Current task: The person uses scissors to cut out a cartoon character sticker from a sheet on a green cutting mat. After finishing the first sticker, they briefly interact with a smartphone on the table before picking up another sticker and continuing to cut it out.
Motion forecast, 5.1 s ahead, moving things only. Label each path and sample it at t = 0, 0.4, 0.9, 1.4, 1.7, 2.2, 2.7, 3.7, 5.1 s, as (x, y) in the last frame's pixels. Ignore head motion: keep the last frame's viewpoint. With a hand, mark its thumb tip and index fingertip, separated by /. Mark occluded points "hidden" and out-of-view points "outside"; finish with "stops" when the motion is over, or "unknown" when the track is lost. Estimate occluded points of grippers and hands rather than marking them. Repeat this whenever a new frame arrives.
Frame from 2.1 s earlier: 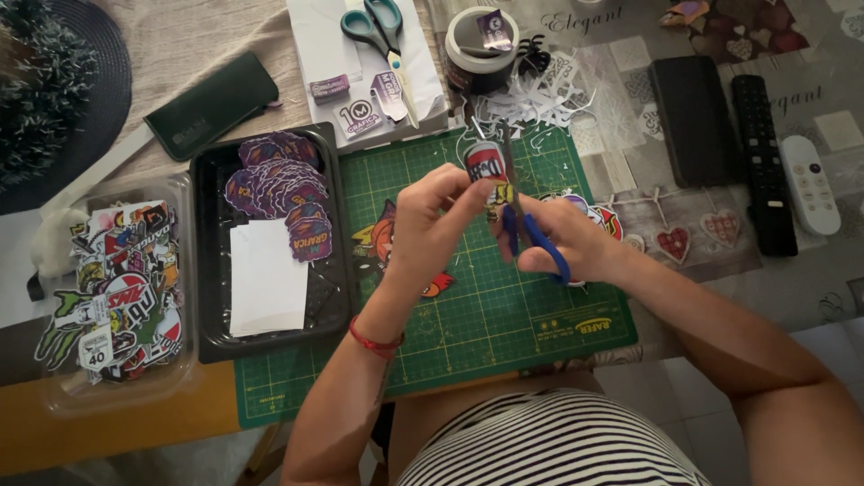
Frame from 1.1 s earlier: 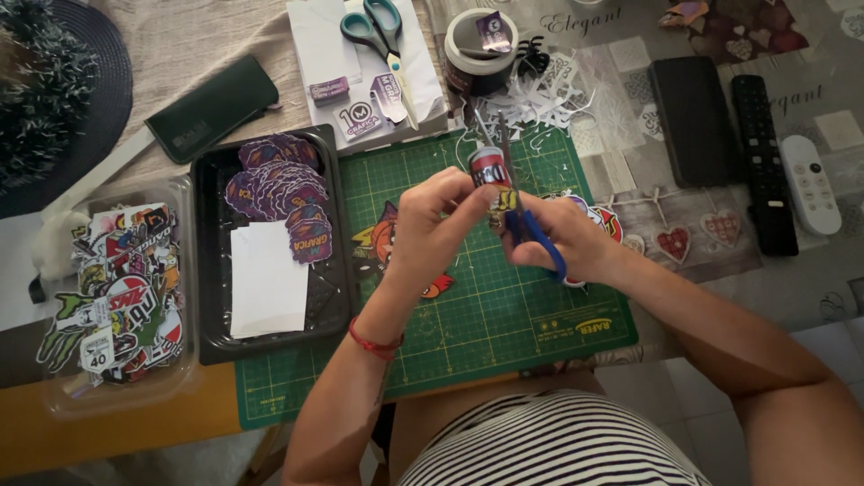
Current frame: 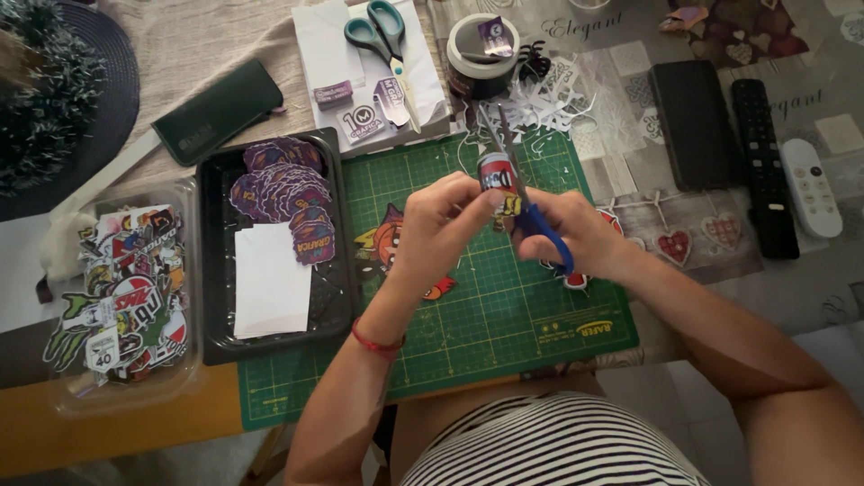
cartoon sticker with red can: (499, 186) (483, 179) (478, 169) (476, 173) (482, 174) (482, 172) (488, 175) (486, 175) (478, 170)
left hand: (497, 195)/(493, 213) (475, 180)/(490, 178) (485, 186)/(490, 172) (485, 175)/(491, 200) (482, 184)/(489, 197) (485, 182)/(491, 195) (488, 184)/(493, 205) (493, 183)/(493, 208) (502, 196)/(492, 162)
right hand: (510, 252)/(515, 237) (510, 247)/(517, 239) (510, 250)/(513, 237) (511, 252)/(512, 239) (513, 247)/(504, 232) (511, 249)/(505, 234) (512, 251)/(495, 228) (515, 256)/(499, 232) (515, 245)/(519, 238)

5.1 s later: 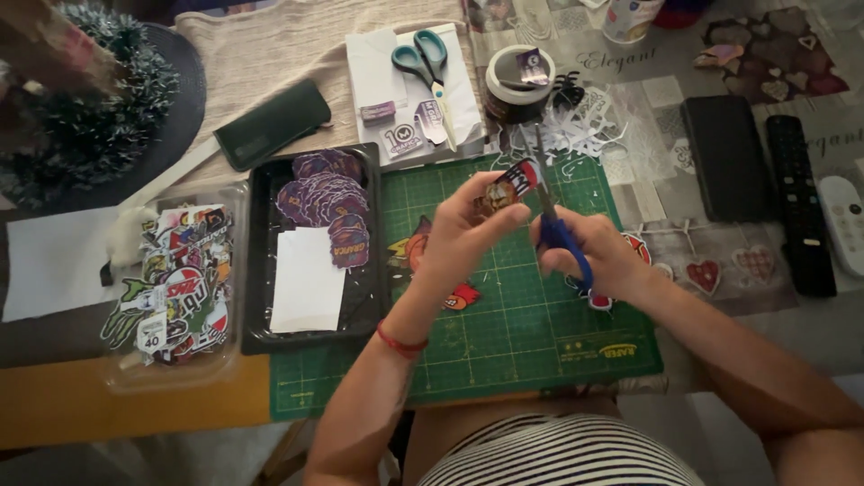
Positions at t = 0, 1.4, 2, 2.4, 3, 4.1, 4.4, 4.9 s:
left hand: (529, 213)/(521, 181) (519, 199)/(511, 238) stops
right hand: (538, 261)/(542, 256) (525, 270)/(520, 256) stops

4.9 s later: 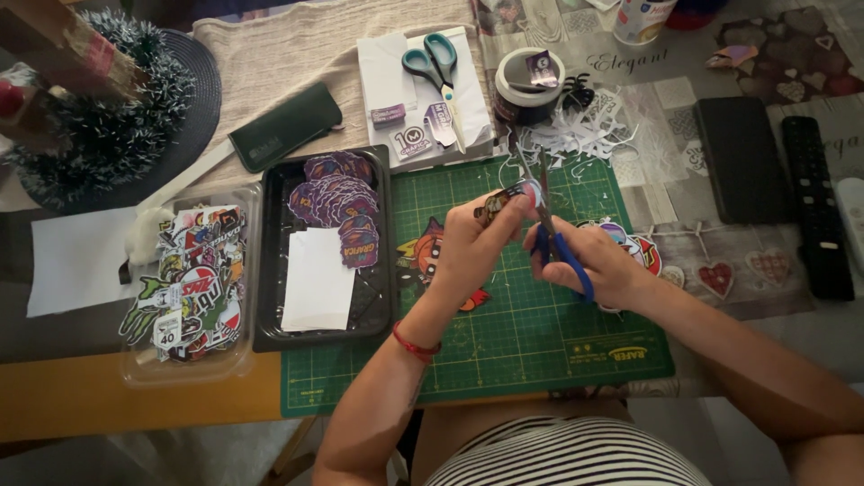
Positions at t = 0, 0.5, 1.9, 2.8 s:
right hand: (534, 268)/(530, 257) (542, 272)/(533, 260) (545, 279)/(532, 261) (548, 282)/(540, 268)

